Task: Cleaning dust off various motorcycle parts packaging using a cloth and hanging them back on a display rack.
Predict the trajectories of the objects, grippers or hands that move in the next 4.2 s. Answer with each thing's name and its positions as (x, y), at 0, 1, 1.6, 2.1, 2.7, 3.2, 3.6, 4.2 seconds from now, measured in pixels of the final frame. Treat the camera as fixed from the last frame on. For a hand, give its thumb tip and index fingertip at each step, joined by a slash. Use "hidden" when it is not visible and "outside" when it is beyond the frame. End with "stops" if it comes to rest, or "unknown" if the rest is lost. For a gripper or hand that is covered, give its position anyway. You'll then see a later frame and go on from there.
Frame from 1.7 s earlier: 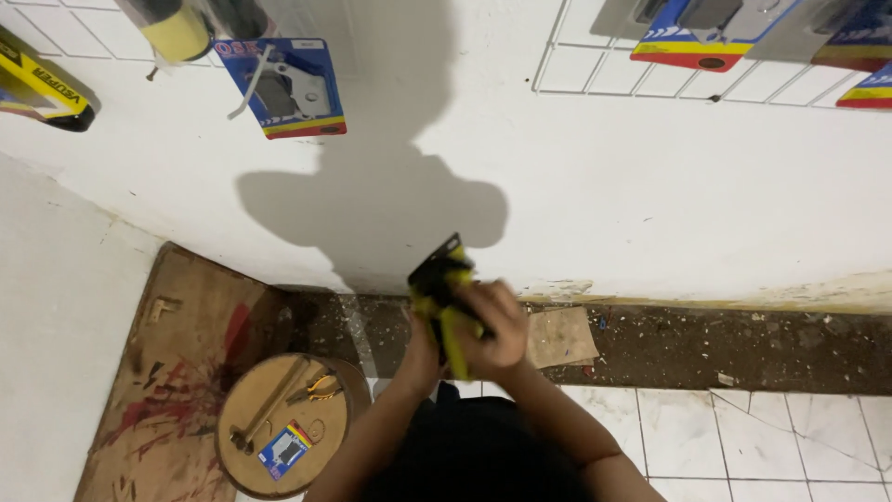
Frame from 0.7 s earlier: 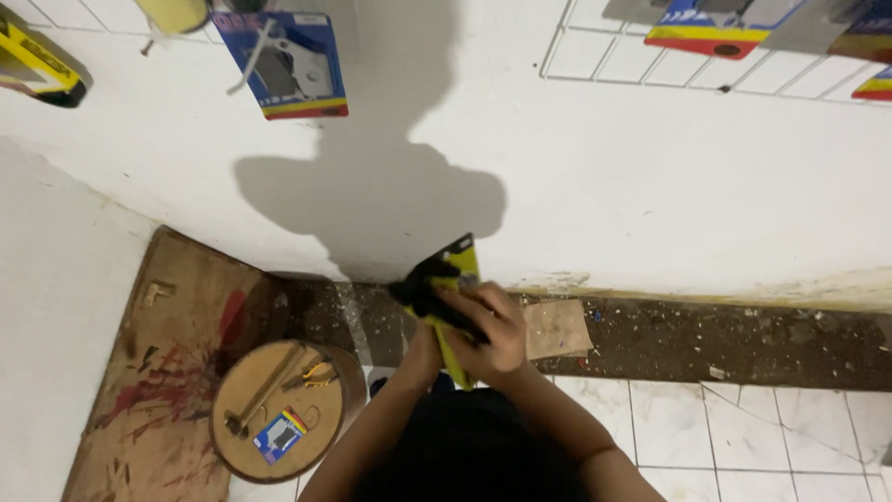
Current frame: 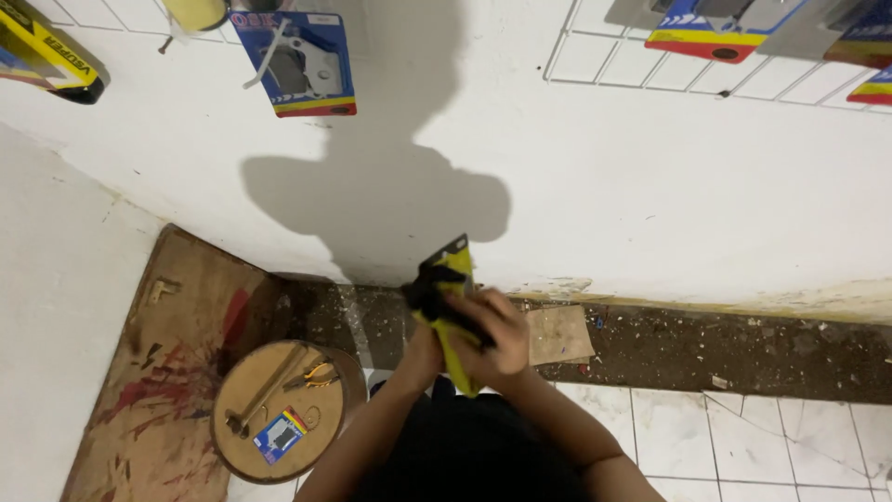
yellow EMCIBI brake pad package: (449, 282) (424, 273) (432, 295) (438, 301) (425, 293) (447, 305) (439, 304) (434, 308)
yellow and black cloth: (452, 321) (442, 328) (461, 285) (481, 277) (478, 291) (491, 276) (486, 284) (464, 292)
left hand: (430, 288)/(462, 295) (397, 276)/(420, 278) (401, 298)/(426, 291) (417, 328)/(419, 321) (393, 314)/(413, 300) (413, 301)/(417, 289) (407, 292)/(404, 276) (406, 289)/(415, 285)
right hand: (452, 316)/(452, 293) (441, 330)/(443, 306) (461, 282)/(465, 263) (478, 270)/(486, 250) (476, 282)/(482, 265) (485, 271)/(492, 255) (481, 280)/(487, 260) (460, 292)/(465, 269)

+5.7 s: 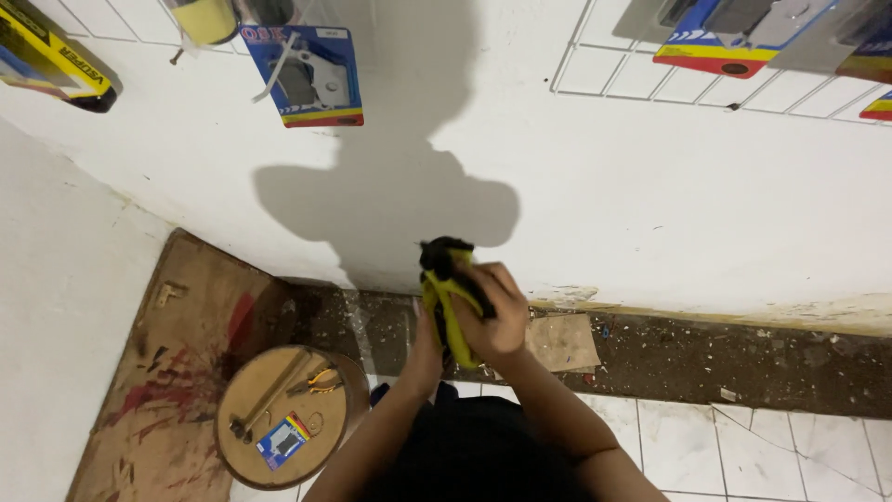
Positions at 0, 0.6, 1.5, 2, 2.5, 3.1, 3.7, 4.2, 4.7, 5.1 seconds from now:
yellow EMCIBI brake pad package: (435, 310) (427, 288) (443, 311) (426, 298) (444, 317) (446, 315) (431, 282) (414, 278) (432, 305) (459, 323)
yellow and black cloth: (453, 296) (452, 318) (485, 288) (481, 299) (471, 303) (469, 308) (467, 318) (453, 354) (480, 335) (508, 340)
left hand: (436, 319)/(426, 290) (386, 271)/(403, 277) (458, 338)/(454, 309) (430, 325)/(436, 305) (465, 343)/(456, 355) (467, 342)/(436, 367) (402, 272)/(441, 266) (356, 280)/(424, 247) (413, 284)/(422, 276) (440, 318)/(445, 313)
right hand: (452, 296)/(454, 274) (454, 314)/(454, 294) (481, 283)/(486, 265) (479, 291)/(484, 270) (477, 302)/(481, 281) (469, 304)/(471, 283) (461, 313)/(468, 300) (454, 352)/(451, 330) (471, 327)/(474, 310) (485, 317)/(487, 317)

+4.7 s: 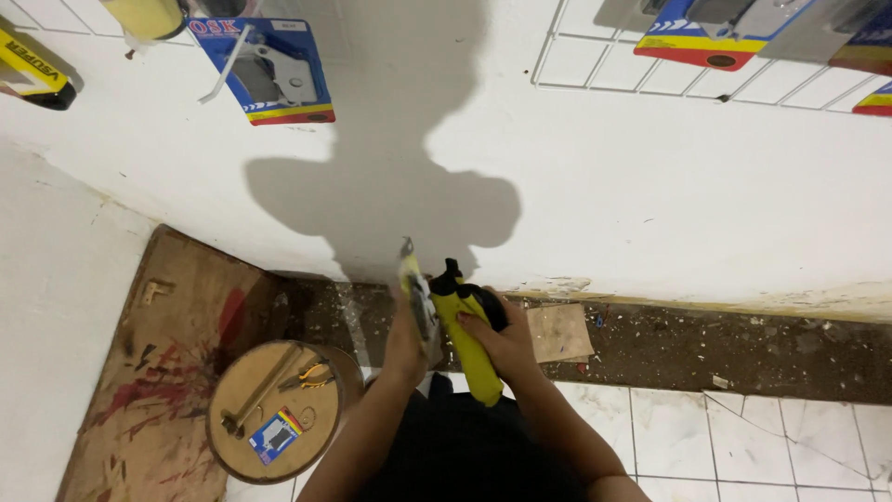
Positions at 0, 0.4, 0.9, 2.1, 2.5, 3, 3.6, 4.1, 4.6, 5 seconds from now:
yellow EMCIBI brake pad package: (420, 301) (449, 317) (423, 298) (442, 290) (435, 294) (442, 308) (439, 297) (430, 281) (397, 291) (396, 295)
yellow and black cloth: (468, 330) (497, 334) (502, 320) (426, 333) (445, 309) (475, 291) (473, 293) (438, 337) (452, 318) (463, 303)
left hand: (399, 281)/(410, 271) (429, 313)/(435, 308) (419, 338)/(408, 297) (437, 356)/(439, 360) (438, 362)/(443, 337) (452, 355)/(456, 331) (446, 356)/(445, 312) (434, 350)/(420, 300) (373, 312)/(407, 295) (383, 312)/(398, 307)
right hand: (459, 323)/(462, 306) (474, 311)/(476, 311) (486, 308)/(496, 293) (432, 334)/(434, 312) (445, 313)/(446, 291) (465, 288)/(467, 273) (466, 301)/(464, 285) (438, 331)/(436, 314) (447, 333)/(444, 310) (458, 312)/(458, 293)

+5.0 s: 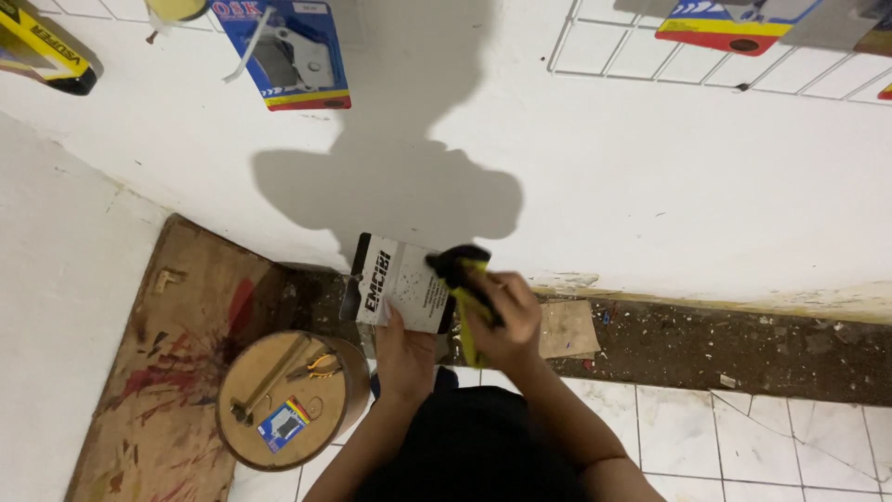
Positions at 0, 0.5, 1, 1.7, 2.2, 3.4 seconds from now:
yellow EMCIBI brake pad package: (401, 284) (394, 267) (388, 261) (383, 258) (385, 249) (399, 278)
yellow and black cloth: (468, 293) (428, 331) (439, 266) (404, 256) (343, 291) (384, 261)
left hand: (389, 301)/(403, 296) (399, 308)/(401, 290) (367, 269)/(407, 291) (352, 262)/(389, 289) (354, 285)/(369, 273) (378, 310)/(377, 301)
right hand: (463, 302)/(464, 282) (435, 333)/(431, 306) (431, 274)/(438, 252) (393, 263)/(403, 240) (349, 288)/(350, 268) (370, 261)/(376, 239)

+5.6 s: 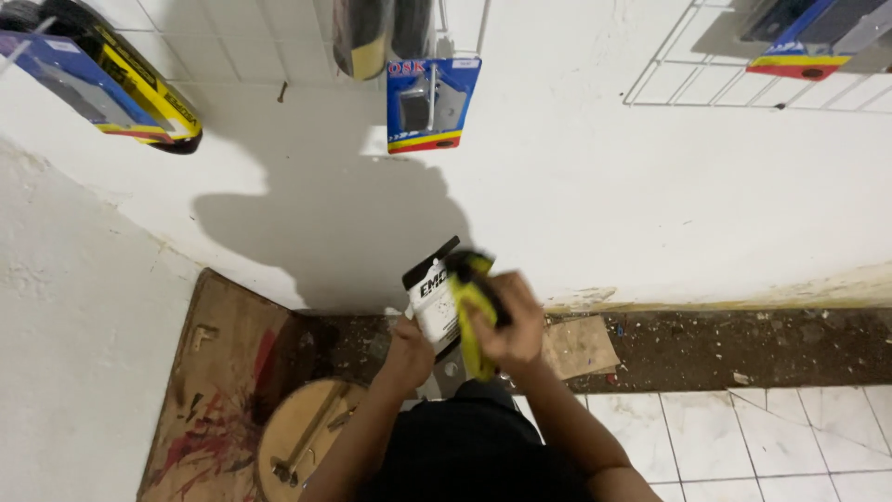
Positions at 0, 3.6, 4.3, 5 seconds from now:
yellow EMCIBI brake pad package: (438, 297) (428, 293) (430, 287) (430, 324)
yellow and black cloth: (475, 305) (514, 300) (451, 349) (448, 323)
left hand: (427, 324)/(418, 338) (433, 309)/(423, 290) (405, 282)/(454, 276) (392, 297)/(426, 261)
right hand: (467, 299)/(475, 280) (508, 291)/(512, 280) (446, 346)/(450, 323) (442, 319)/(446, 299)

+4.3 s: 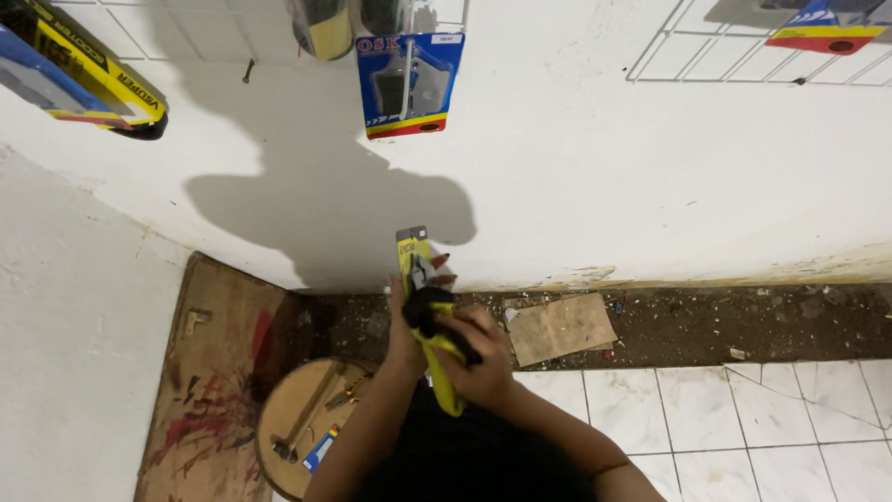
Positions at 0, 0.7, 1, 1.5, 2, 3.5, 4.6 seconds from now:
yellow EMCIBI brake pad package: (420, 275) (418, 314) (420, 311) (424, 309) (402, 290) (427, 287) (402, 290)
yellow and black cloth: (440, 339) (437, 312) (436, 311) (457, 293) (445, 309) (430, 316) (435, 326)
left hand: (393, 270)/(444, 263) (379, 287)/(414, 248) (380, 291)/(418, 273) (395, 305)/(422, 302) (368, 299)/(407, 313) (405, 310)/(425, 322) (385, 310)/(382, 294)
right hand: (435, 336)/(439, 313) (430, 308)/(435, 288) (432, 312)/(432, 287) (449, 289)/(452, 267) (442, 307)/(443, 286) (425, 314)/(425, 292) (433, 327)/(432, 309)

